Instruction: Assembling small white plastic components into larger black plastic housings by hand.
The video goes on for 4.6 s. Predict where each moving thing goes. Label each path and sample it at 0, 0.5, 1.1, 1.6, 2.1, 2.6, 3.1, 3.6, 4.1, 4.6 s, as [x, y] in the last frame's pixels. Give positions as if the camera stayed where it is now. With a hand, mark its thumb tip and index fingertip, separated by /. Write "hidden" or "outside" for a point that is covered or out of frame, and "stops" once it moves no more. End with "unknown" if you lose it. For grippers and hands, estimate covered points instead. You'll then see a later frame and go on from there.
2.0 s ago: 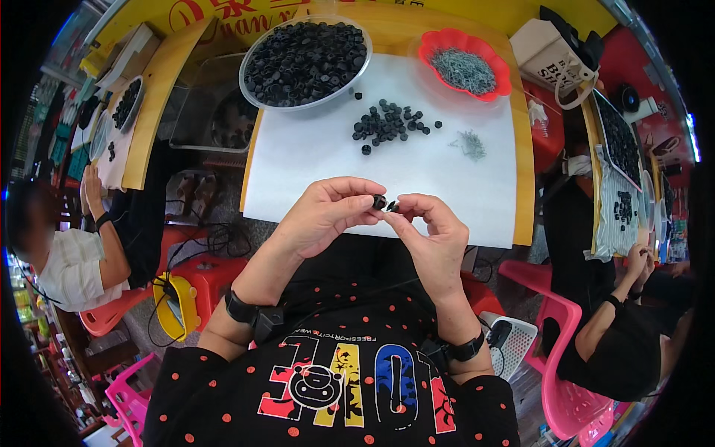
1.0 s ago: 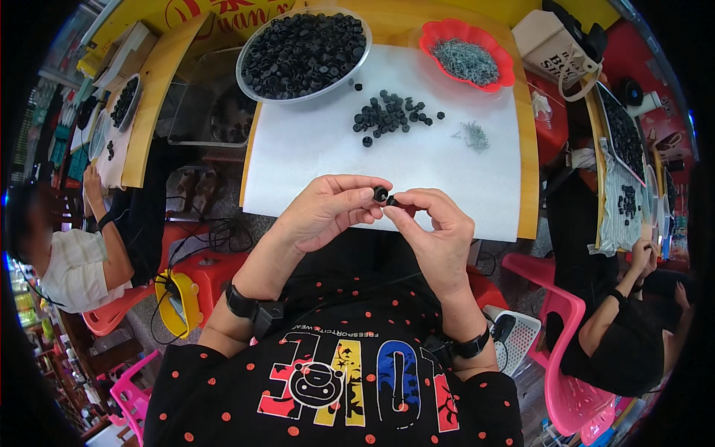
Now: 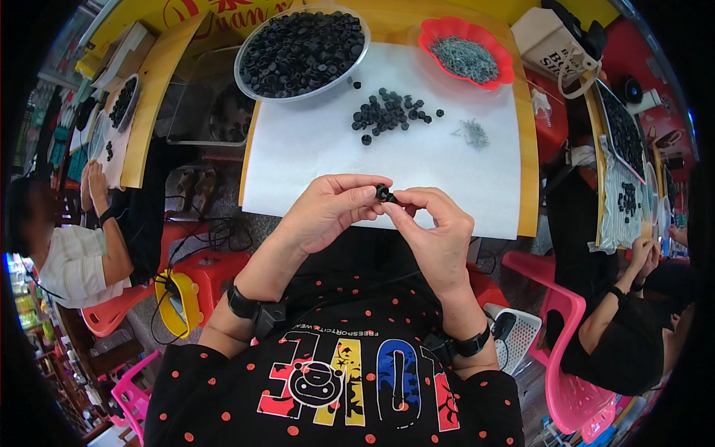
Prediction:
black round plastic housing: [382, 192] [383, 194] [383, 201] [385, 199] [381, 195] [381, 192] [404, 210] [393, 193] [383, 178] hidden
small black plastic cap: [390, 198] [389, 199] [387, 206] [387, 205] [388, 200] [395, 191] [410, 205] [400, 191] [390, 177] hidden
left hand: [369, 188]/[386, 181] [369, 191]/[387, 184] [370, 195]/[388, 188] [371, 196]/[388, 189] [368, 191]/[382, 182] [371, 185]/[382, 180] [391, 202]/[399, 203] [365, 185]/[369, 187] [377, 170]/[381, 173] [386, 176]/[389, 176]
right hand: [391, 205]/[399, 192] [389, 206]/[397, 194] [384, 212]/[396, 192] [384, 214]/[395, 195] [386, 204]/[394, 191] [393, 199]/[396, 185] [405, 210]/[407, 199] [383, 196]/[380, 186] [392, 183]/[391, 171] [399, 186]/[401, 175]

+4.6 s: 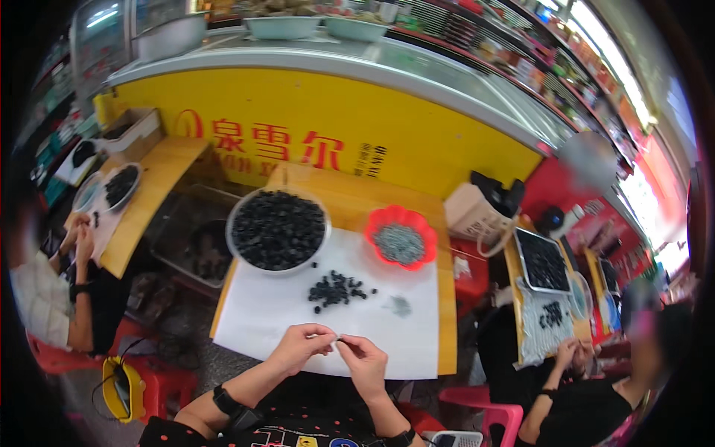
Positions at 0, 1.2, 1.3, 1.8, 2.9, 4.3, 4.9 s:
black round plastic housing: hidden [321, 331] [319, 331] [316, 338] [318, 342] [318, 342] [321, 348]
small black plastic cap: hidden [347, 336] [346, 336] [328, 343] [323, 346] [322, 345] [324, 351]
left hand: [329, 334]/[332, 334] [313, 329]/[325, 325] [312, 328]/[323, 325] [307, 333]/[316, 329] [309, 337]/[318, 334] [309, 337]/[318, 335] [310, 341]/[319, 344]
right hand: [339, 342]/[341, 334] [345, 342]/[346, 334] [344, 342]/[346, 333] [329, 347]/[332, 338] [326, 350]/[328, 341] [324, 350]/[328, 341] [323, 355]/[325, 341]

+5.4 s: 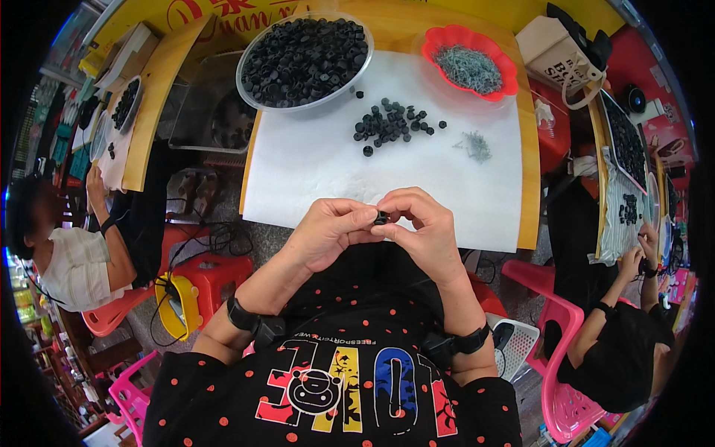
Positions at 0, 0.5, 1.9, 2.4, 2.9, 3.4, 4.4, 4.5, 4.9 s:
black round plastic housing: [381, 217] [370, 231] [355, 197] [360, 216] [359, 201] [363, 216] [312, 187] [308, 185] [282, 176]
small black plastic cap: [381, 221] [373, 232] [358, 198] [361, 218] [362, 203] [364, 220] [315, 187] [310, 185] [283, 176]
left hand: [364, 205]/[375, 212] [358, 219]/[372, 222] [345, 190]/[361, 184] [352, 201]/[369, 190] [348, 194]/[361, 186] [356, 206]/[366, 190] [299, 185]/[311, 176] [296, 185]/[308, 176] [271, 179]/[278, 165]
right hand: [377, 227]/[381, 204] [369, 241]/[371, 220] [389, 205]/[391, 182] [365, 219]/[361, 204] [366, 213]/[367, 191] [363, 226]/[364, 207] [425, 182]/[423, 174] [425, 182]/[423, 175] [413, 188]/[411, 181]

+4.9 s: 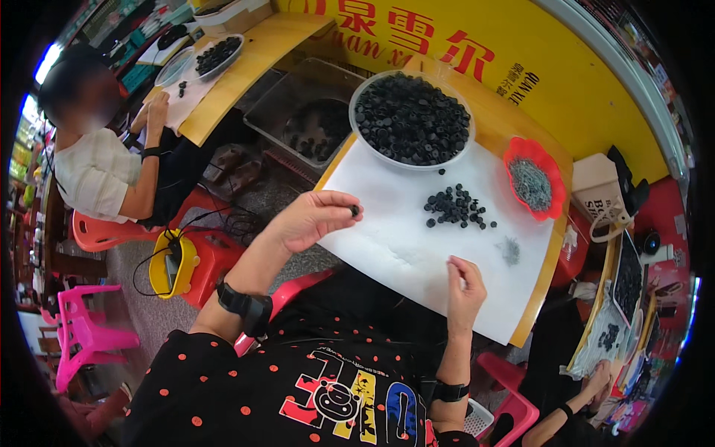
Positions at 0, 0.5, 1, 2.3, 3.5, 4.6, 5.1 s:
black round plastic housing: [354, 210] [415, 258] [426, 258] [423, 272] [418, 274] [402, 256] [290, 126]
small black plastic cap: [355, 211] [416, 258] hidden hidden hidden [403, 258] hidden
left hand: [345, 209]/[354, 199] [401, 262]/[425, 241] [411, 260]/[430, 243] [417, 264]/[426, 262] [413, 260]/[420, 263] [395, 249]/[409, 239] [281, 121]/[286, 124]
right hand: [451, 265]/[451, 259] [406, 263]/[413, 248] [417, 260]/[423, 248] [416, 274]/[426, 261] [414, 273]/[424, 268] [424, 278]/[425, 268] [466, 274]/[466, 270]

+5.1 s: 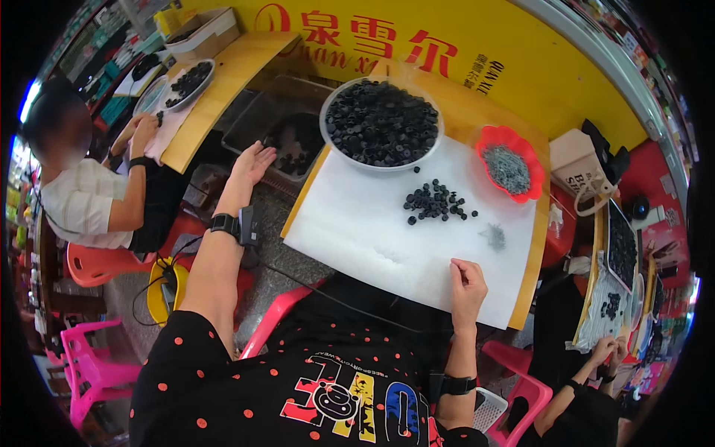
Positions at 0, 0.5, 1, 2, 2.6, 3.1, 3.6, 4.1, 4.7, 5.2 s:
small black plastic cap: [475, 213] [475, 210] [522, 249] [517, 276] [522, 293] [508, 298] [506, 294] [490, 293] [478, 286] [469, 288]
tiny metal spring: hidden hidden hidden hidden [480, 281] [472, 284] [473, 281] [459, 280] [454, 277] [448, 281]
left hand: [256, 139]/[261, 142] [296, 171]/[309, 163] [433, 250]/[436, 244] [474, 217]/[475, 213] [476, 284]/[482, 270] [469, 282]/[478, 271] [467, 277]/[469, 266] [458, 275]/[453, 279] [452, 272]/[453, 273] [445, 276]/[445, 279]
right hand: [453, 263]/[452, 260] [467, 215]/[473, 203] [507, 252]/[508, 243] [483, 271]/[487, 266] [477, 292]/[482, 277] [468, 294]/[472, 281] [468, 290]/[473, 276] [459, 290]/[466, 277] [455, 285]/[460, 273] [448, 288]/[454, 278]

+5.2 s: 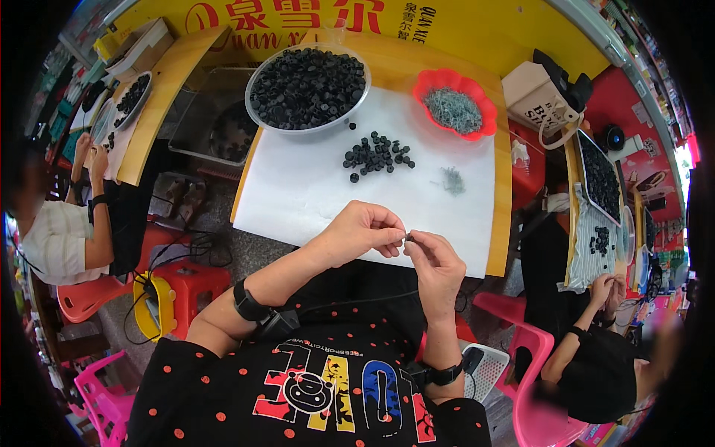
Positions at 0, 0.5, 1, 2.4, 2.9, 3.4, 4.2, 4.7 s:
small black plastic cap: [409, 237] [411, 225] [413, 224] [379, 218] [379, 219] [381, 219] [375, 223] [369, 231]
black round plastic housing: [354, 178] [354, 178] [354, 178] [350, 216] [356, 218] [361, 218] [361, 222] [365, 229]
tiny metal spring: [406, 237] [405, 223] [408, 221] [373, 214] [375, 219] hidden hidden hidden
left hand: [400, 231]/[402, 235] [394, 214]/[400, 213] [341, 188]/[338, 177] [343, 219]/[351, 206] [346, 217]/[357, 208] [351, 213]/[362, 207] [354, 219]/[363, 211] [354, 224]/[366, 217]
right hand: [408, 244]/[411, 232] [409, 233]/[413, 220] [411, 231]/[415, 218] [379, 226]/[384, 212] [379, 228]/[386, 213] [381, 226]/[389, 215] [377, 229]/[384, 219] [367, 238]/[381, 223]

